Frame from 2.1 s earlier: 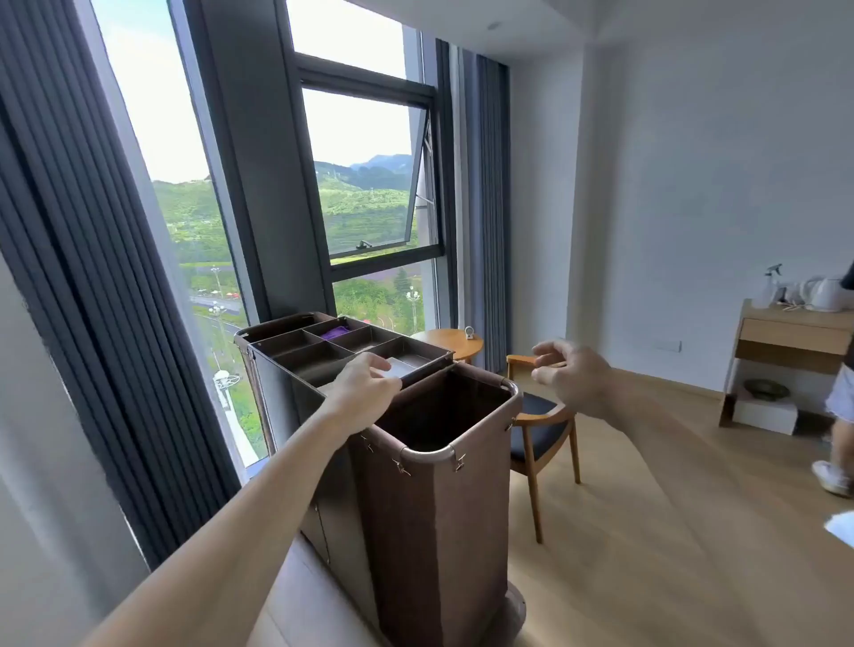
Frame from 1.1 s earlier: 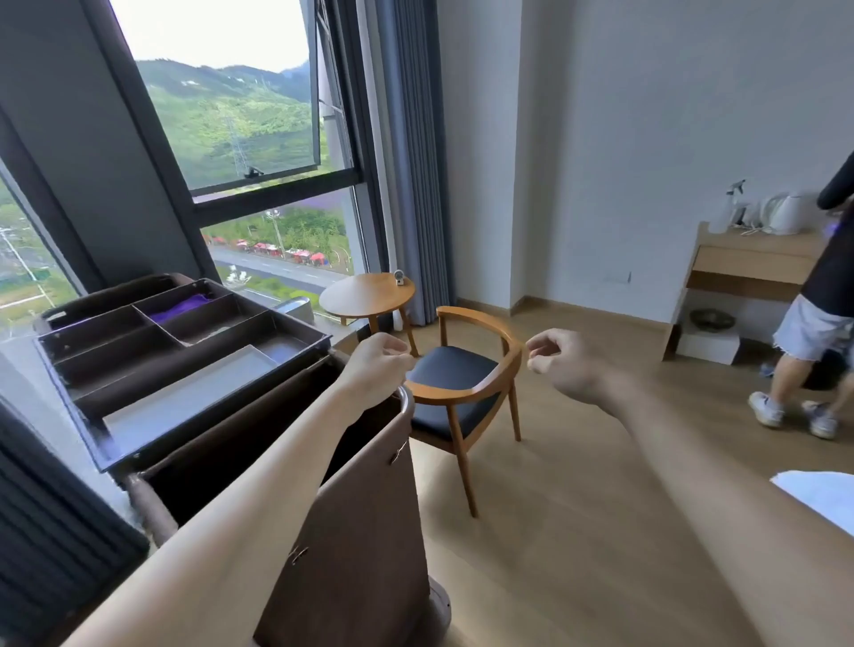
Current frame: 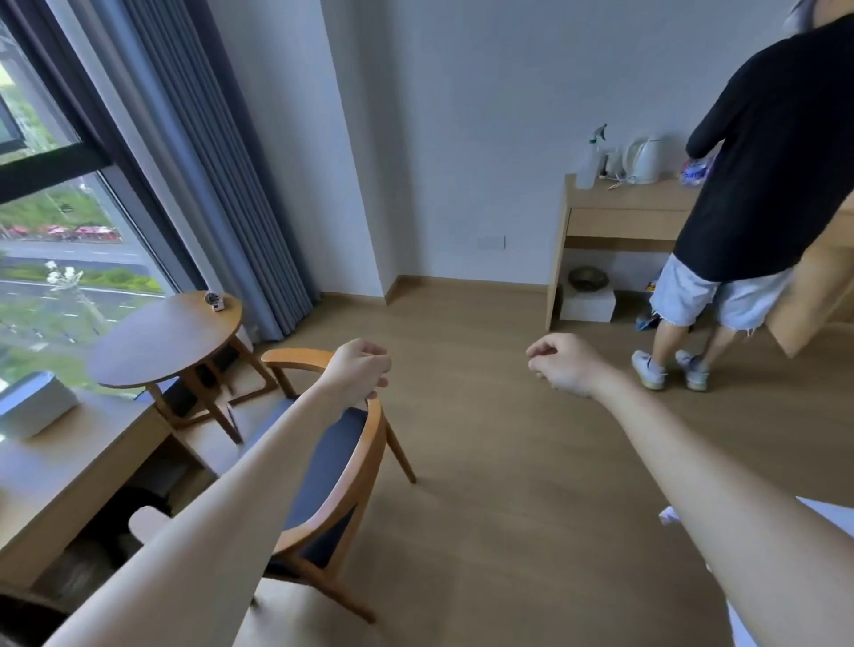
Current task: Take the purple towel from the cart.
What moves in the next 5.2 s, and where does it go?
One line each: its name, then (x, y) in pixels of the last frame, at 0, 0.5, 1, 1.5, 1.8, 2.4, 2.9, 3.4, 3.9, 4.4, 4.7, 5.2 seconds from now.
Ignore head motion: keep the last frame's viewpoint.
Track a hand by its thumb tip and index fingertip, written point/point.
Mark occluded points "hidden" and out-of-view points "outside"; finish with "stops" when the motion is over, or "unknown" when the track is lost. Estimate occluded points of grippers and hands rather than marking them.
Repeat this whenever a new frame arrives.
left hand: (385, 360)/(384, 353) (381, 326)/(381, 323) (365, 266)/(366, 267) (336, 262)/(336, 265) (310, 242)/(308, 245) (265, 270)/(266, 275) (231, 302)/(231, 303) (139, 320)/(136, 324) (118, 368)/(115, 376) outside outside outside
right hand: (532, 362)/(527, 358) (486, 308)/(482, 307) (448, 259)/(449, 256) (406, 244)/(405, 245) (366, 219)/(362, 221) (300, 243)/(299, 246) (252, 270)/(252, 275) (152, 294)/(150, 302) (118, 344)/(116, 355) outside outside outside

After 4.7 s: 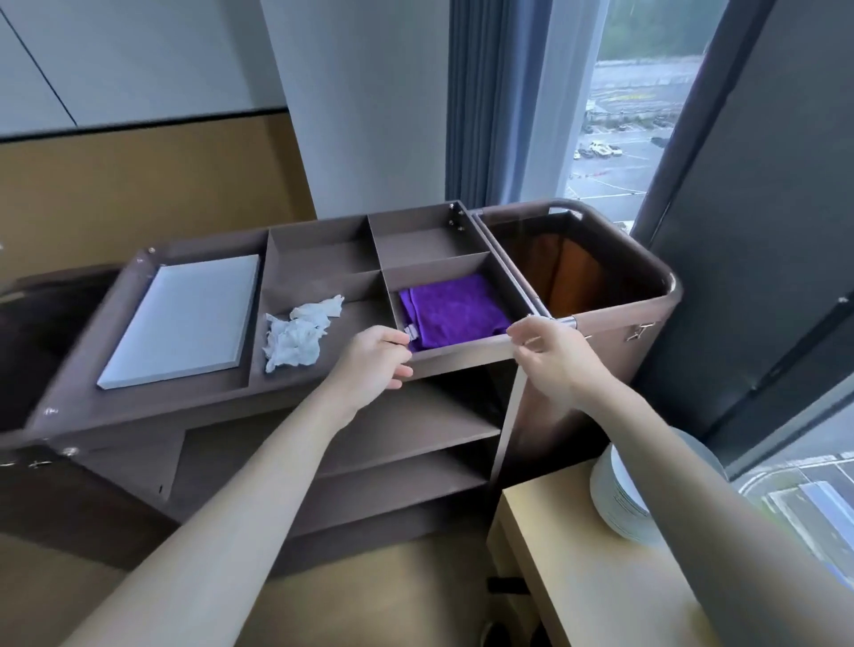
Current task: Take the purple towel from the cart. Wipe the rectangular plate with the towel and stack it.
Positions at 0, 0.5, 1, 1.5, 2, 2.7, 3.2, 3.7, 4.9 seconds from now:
purple towel: (454, 311) (454, 311) (446, 306) (449, 286) (579, 267) outside outside outside outside
left hand: (401, 353)/(410, 344) (422, 298)/(415, 288) (433, 314)/(406, 298) (425, 274)/(408, 236) (548, 240)/(548, 187) outside outside outside/(701, 636) outside
right hand: (521, 350)/(506, 339) (483, 296)/(481, 282) (457, 317)/(477, 302) (472, 281)/(466, 260) (607, 261)/(612, 238) outside outside outside outside

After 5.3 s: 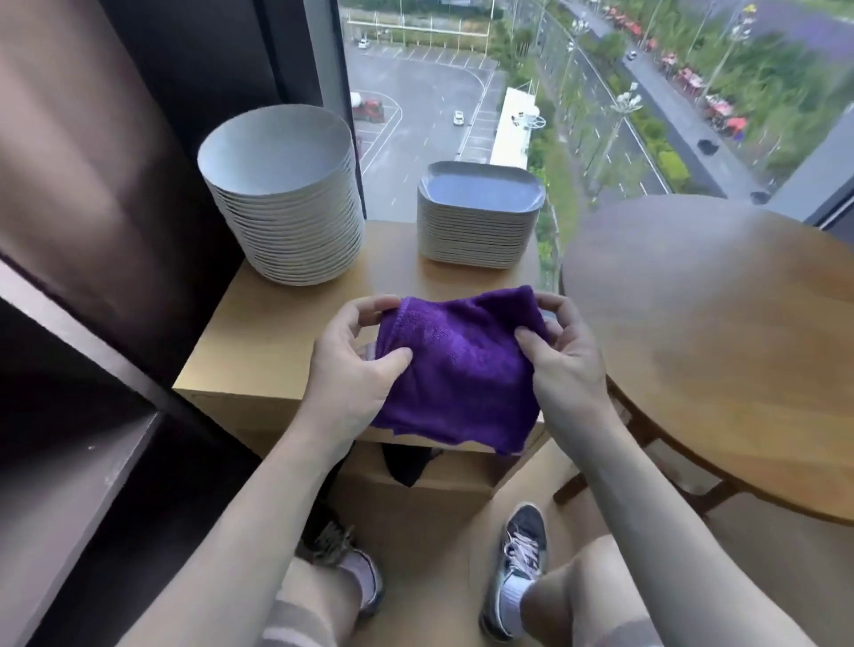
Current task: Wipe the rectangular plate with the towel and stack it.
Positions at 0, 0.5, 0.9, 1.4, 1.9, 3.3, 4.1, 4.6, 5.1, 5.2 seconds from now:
purple towel: (462, 370) (463, 285) (495, 353) (483, 321) (443, 269) (496, 316) (484, 306) (447, 247) (481, 192) (484, 209)
left hand: (404, 351)/(400, 304) (415, 271)/(415, 236) (433, 320)/(421, 283) (454, 319)/(468, 321) (410, 265)/(408, 244) (464, 294)/(459, 275) (455, 285)/(447, 264) (419, 223)/(407, 208) (453, 167)/(446, 162) (452, 178)/(434, 169)
right hand: (515, 329)/(514, 299) (514, 254)/(512, 232) (571, 278)/(571, 243) (529, 253)/(524, 221) (499, 223)/(494, 202) (533, 298)/(548, 274) (528, 283)/(539, 263) (489, 218)/(495, 199) (514, 162)/(522, 157) (514, 179)/(526, 170)

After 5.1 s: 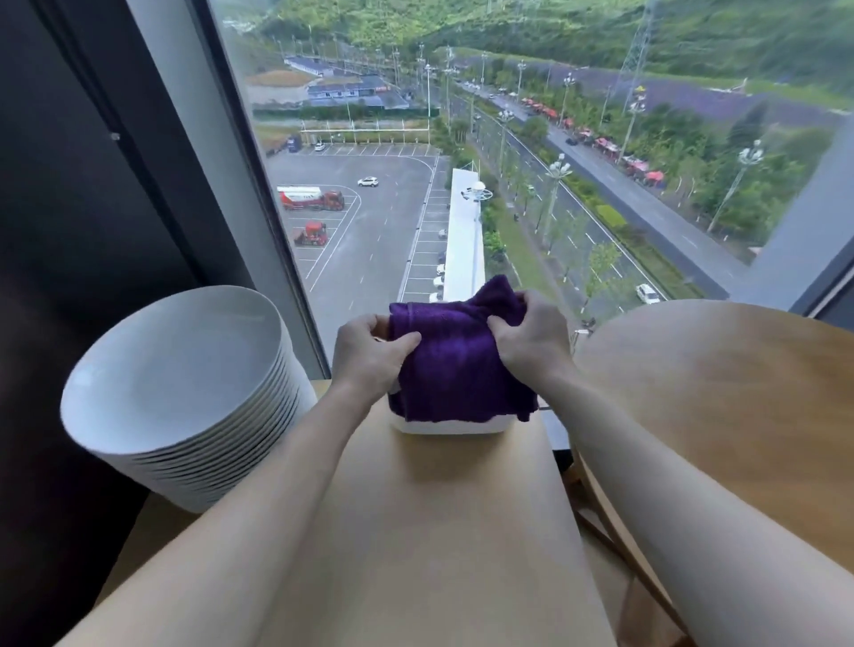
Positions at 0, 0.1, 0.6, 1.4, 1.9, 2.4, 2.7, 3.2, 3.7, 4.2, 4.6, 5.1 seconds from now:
purple towel: (458, 358) (464, 371) (462, 371) (453, 538) (434, 612) (448, 594) (482, 554) (479, 549) (435, 597) (453, 597) (440, 630) (510, 559)
white rectangular plate: (453, 332) (453, 332) (451, 359) (430, 520) (401, 603) outside stops
stack of white rectangular plates: (451, 422) (451, 422) (449, 396) (426, 614) outside outside outside stops
left hand: (418, 333)/(409, 330) (418, 340)/(395, 331) (418, 353)/(428, 363) (384, 531)/(397, 519) (373, 621)/(356, 574) (332, 634)/(333, 556) (354, 616)/(316, 527) outside/(332, 532) outside/(343, 532) outside/(310, 563) outside/(329, 529) outside/(327, 536)
right hand: (492, 316)/(499, 308) (494, 330)/(505, 315) (491, 350)/(483, 350) (483, 498)/(474, 492) (479, 550)/(507, 482) (399, 631)/(437, 501) (459, 576)/(432, 482) (455, 581)/(410, 489) (418, 636)/(337, 572) outside/(362, 536) outside/(351, 606) (516, 589)/(445, 497)

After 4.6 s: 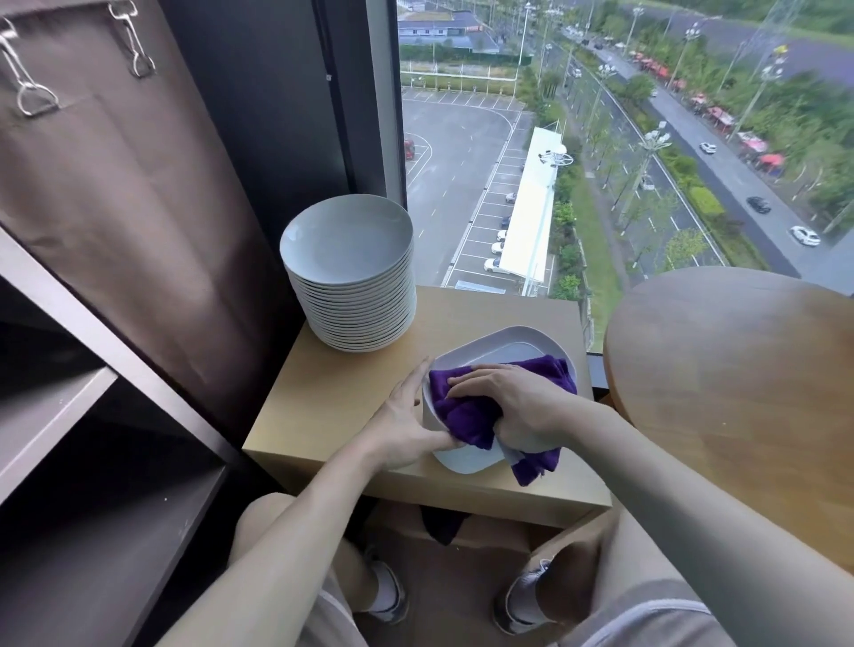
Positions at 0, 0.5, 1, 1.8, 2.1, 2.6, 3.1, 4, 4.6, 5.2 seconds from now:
purple towel: (500, 407) (548, 389) (502, 399) (542, 375) (515, 388) (562, 401) (525, 379) (547, 375) (509, 397) (569, 377)
right hand: (509, 429)/(447, 389) (549, 402)/(510, 350) (498, 421)/(445, 381) (541, 377)/(520, 356) (500, 407)/(454, 369) (570, 409)/(517, 383) (495, 387)/(466, 357) (542, 376)/(525, 363) (480, 418)/(455, 396) (580, 367)/(557, 340)

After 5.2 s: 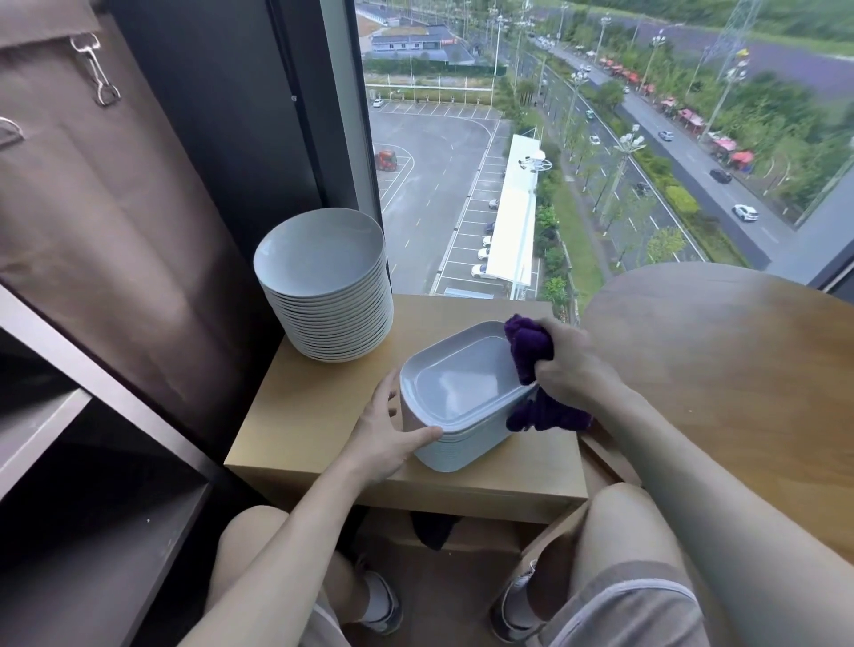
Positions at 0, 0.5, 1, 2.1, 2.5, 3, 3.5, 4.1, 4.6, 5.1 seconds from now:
purple towel: (538, 374) (544, 404) (529, 408) (594, 452) (582, 438) (567, 421) (552, 404) (496, 399) (478, 406) (438, 426)
white rectangular plate: (468, 376) (466, 371) (463, 369) (655, 346) (666, 357) (681, 371) (696, 385) stops
left hand: (440, 430)/(398, 365) (422, 397)/(427, 379) (410, 388)/(413, 385) (600, 362)/(594, 351) unknown
right hand: (548, 364)/(525, 339) (549, 393)/(529, 376) (532, 413)/(517, 363) (541, 460)/(530, 407) unknown

